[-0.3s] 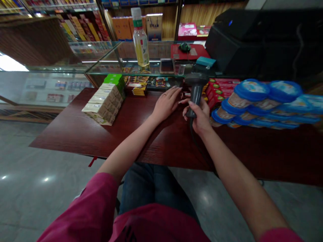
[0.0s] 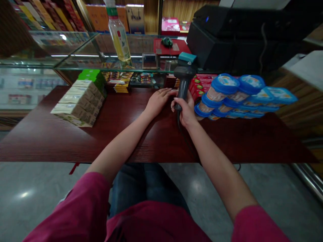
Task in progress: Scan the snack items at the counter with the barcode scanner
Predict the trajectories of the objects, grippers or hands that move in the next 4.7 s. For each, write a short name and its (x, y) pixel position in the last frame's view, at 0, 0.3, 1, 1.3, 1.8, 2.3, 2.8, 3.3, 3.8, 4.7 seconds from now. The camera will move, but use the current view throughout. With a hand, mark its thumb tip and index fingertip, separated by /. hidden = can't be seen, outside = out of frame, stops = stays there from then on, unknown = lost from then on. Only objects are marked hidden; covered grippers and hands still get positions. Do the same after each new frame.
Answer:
black barcode scanner: (184, 82) (176, 85) (157, 99) (157, 98) (158, 94) (165, 92) (188, 83) (169, 90) (156, 104) (159, 99)
brown and yellow chocolate bar: (175, 91) (154, 86) (144, 96) (139, 87) (120, 82) (116, 78) (119, 77) (119, 77) (119, 77) hidden
brown and yellow chocolate bar: hidden hidden hidden hidden hidden hidden (177, 93) (143, 93) (141, 100) (119, 78)
left hand: (168, 100)/(175, 93) (144, 91)/(147, 87) (135, 95)/(138, 93) (129, 89)/(132, 86) (112, 90)/(117, 83) (120, 95)/(121, 82) (167, 102)/(173, 92) (133, 95)/(137, 91) (133, 97)/(135, 96) (117, 92)/(118, 79)
right hand: (173, 96)/(180, 85) (169, 103)/(169, 88) (156, 114)/(154, 106) (156, 113)/(157, 109) (155, 107)/(158, 105) (162, 104)/(164, 103) (179, 94)/(182, 93) (168, 102)/(168, 100) (156, 116)/(152, 109) (159, 109)/(159, 108)

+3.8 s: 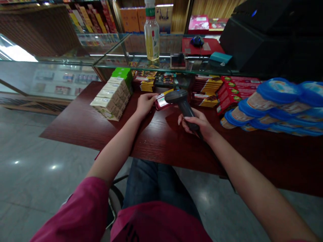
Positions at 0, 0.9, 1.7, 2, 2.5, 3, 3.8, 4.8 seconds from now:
black barcode scanner: (184, 106) (189, 100) (210, 90) (215, 88) (187, 101) (184, 103) (190, 99) (217, 86)
brown and yellow chocolate bar: (165, 99) (146, 76) (145, 75) (145, 75) (145, 75) (145, 75) hidden hidden
brown and yellow chocolate bar: hidden hidden hidden (202, 97) (167, 100) (165, 100) (145, 78) (144, 75)
left hand: (157, 96)/(159, 95) (142, 90)/(145, 78) (165, 96)/(170, 83) (194, 105)/(200, 98) (160, 96)/(161, 96) (158, 97)/(161, 97) (138, 86)/(142, 79) (170, 95)/(177, 83)
right hand: (183, 118)/(178, 110) (188, 112)/(186, 110) (204, 101)/(204, 100) (208, 100)/(208, 99) (188, 114)/(184, 111) (184, 116)/(180, 110) (190, 109)/(187, 110) (210, 99)/(208, 100)

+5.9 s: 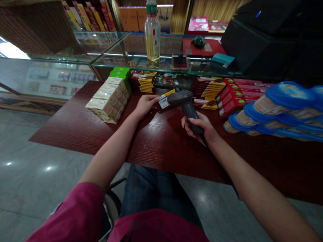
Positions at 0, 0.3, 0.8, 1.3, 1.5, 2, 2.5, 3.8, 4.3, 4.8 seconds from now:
black barcode scanner: (187, 106) (188, 105) (194, 103) (192, 101) (197, 100) (229, 91) (209, 95) (196, 102) (195, 101) (214, 93)
brown and yellow chocolate bar: (167, 100) (167, 94) (145, 77) (143, 72) (144, 73) (146, 74) (146, 74) hidden hidden hidden
brown and yellow chocolate bar: hidden hidden hidden hidden hidden (206, 101) (170, 94) (147, 75) (144, 74) (144, 73)
left hand: (162, 97)/(163, 98) (158, 95)/(160, 92) (137, 84)/(142, 79) (145, 89)/(146, 76) (143, 90)/(143, 74) (197, 111)/(205, 99) (163, 94)/(165, 95) (137, 84)/(141, 77) (145, 85)/(148, 73) (144, 89)/(143, 74)
right hand: (188, 119)/(184, 115) (190, 117)/(186, 116) (194, 113)/(190, 113) (193, 113)/(189, 115) (196, 111)/(193, 112) (222, 99)/(218, 103) (210, 107)/(203, 108) (198, 112)/(194, 113) (197, 112)/(193, 113) (207, 104)/(207, 107)

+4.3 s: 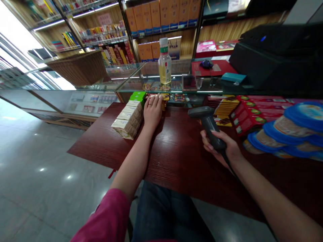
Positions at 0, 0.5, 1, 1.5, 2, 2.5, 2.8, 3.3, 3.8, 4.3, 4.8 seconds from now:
black barcode scanner: (207, 121) (226, 113) (239, 112) (219, 117) (202, 125) (206, 122) (207, 122) (213, 119) (239, 109) (243, 107) (200, 123)
brown and yellow chocolate bar: hidden hidden (214, 120) (180, 115) (178, 116) (160, 118) (160, 118) (155, 115) stops
brown and yellow chocolate bar: hidden hidden hidden hidden hidden hidden hidden hidden (218, 99) (202, 103) (178, 113)
left hand: (159, 105)/(161, 95) (158, 108)/(157, 96) (210, 126)/(213, 118) (172, 116)/(176, 118) (174, 119)/(178, 121) (150, 120)/(156, 116) (166, 127)/(165, 118) (168, 124)/(160, 114) (209, 111)/(219, 98) (192, 109)/(195, 104) (172, 114)/(173, 112)
right hand: (210, 131)/(206, 132) (219, 124)/(221, 126) (232, 121)/(232, 124) (220, 130)/(217, 131) (204, 137)/(200, 132) (208, 133)/(207, 134) (207, 132)/(206, 132) (210, 129)/(211, 131) (224, 123)/(239, 110) (229, 121)/(234, 112) (204, 134)/(201, 133)

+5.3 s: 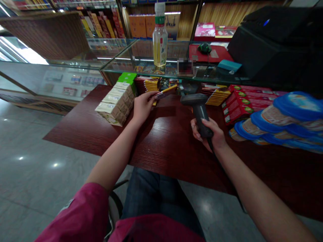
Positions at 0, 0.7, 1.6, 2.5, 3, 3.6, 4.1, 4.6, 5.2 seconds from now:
black barcode scanner: (199, 109) (207, 106) (240, 99) (193, 111) (199, 109) (201, 108) (218, 102) (230, 99) (192, 114)
brown and yellow chocolate bar: (166, 91) (146, 99) (145, 99) (145, 99) hidden hidden hidden hidden hidden
brown and yellow chocolate bar: hidden hidden (211, 89) (171, 102) (156, 93) (147, 99) stops
brown and yellow chocolate bar: hidden hidden hidden hidden hidden hidden hidden (206, 93) (172, 105)
left hand: (156, 98)/(160, 93) (152, 107)/(153, 100) (206, 96)/(214, 88) (167, 102)/(168, 100) (148, 96)/(153, 90) (149, 106)/(154, 99) (171, 105)/(176, 93) (195, 98)/(201, 93) (166, 103)/(169, 104)
right hand: (200, 119)/(195, 117) (203, 116)/(204, 119) (232, 106)/(228, 109) (195, 123)/(190, 120) (200, 119)/(197, 123) (200, 118)/(198, 121) (212, 111)/(211, 114) (221, 109)/(219, 109) (195, 124)/(188, 119)

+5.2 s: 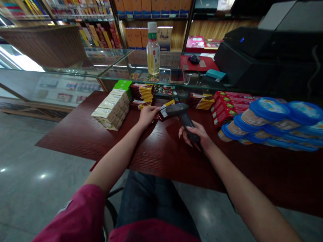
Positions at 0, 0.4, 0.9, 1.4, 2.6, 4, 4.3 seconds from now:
black barcode scanner: (183, 117) (186, 114) (186, 115) (194, 112) (191, 112) (191, 113) (194, 111)
brown and yellow chocolate bar: (166, 110) (165, 101) (144, 103) (141, 102) (143, 101) hidden hidden
brown and yellow chocolate bar: hidden hidden hidden hidden (172, 104) (141, 100) (141, 100)
left hand: (160, 107)/(163, 109) (155, 104)/(159, 101) (134, 110)/(138, 103) (147, 114)/(145, 103) (164, 105)/(165, 103) (143, 111)/(145, 102) (152, 111)/(156, 99)
right hand: (186, 126)/(180, 122) (189, 124)/(184, 123) (188, 123)/(183, 121) (193, 119)/(190, 122) (190, 123)/(187, 121) (191, 122)/(189, 122) (189, 120)/(193, 117)

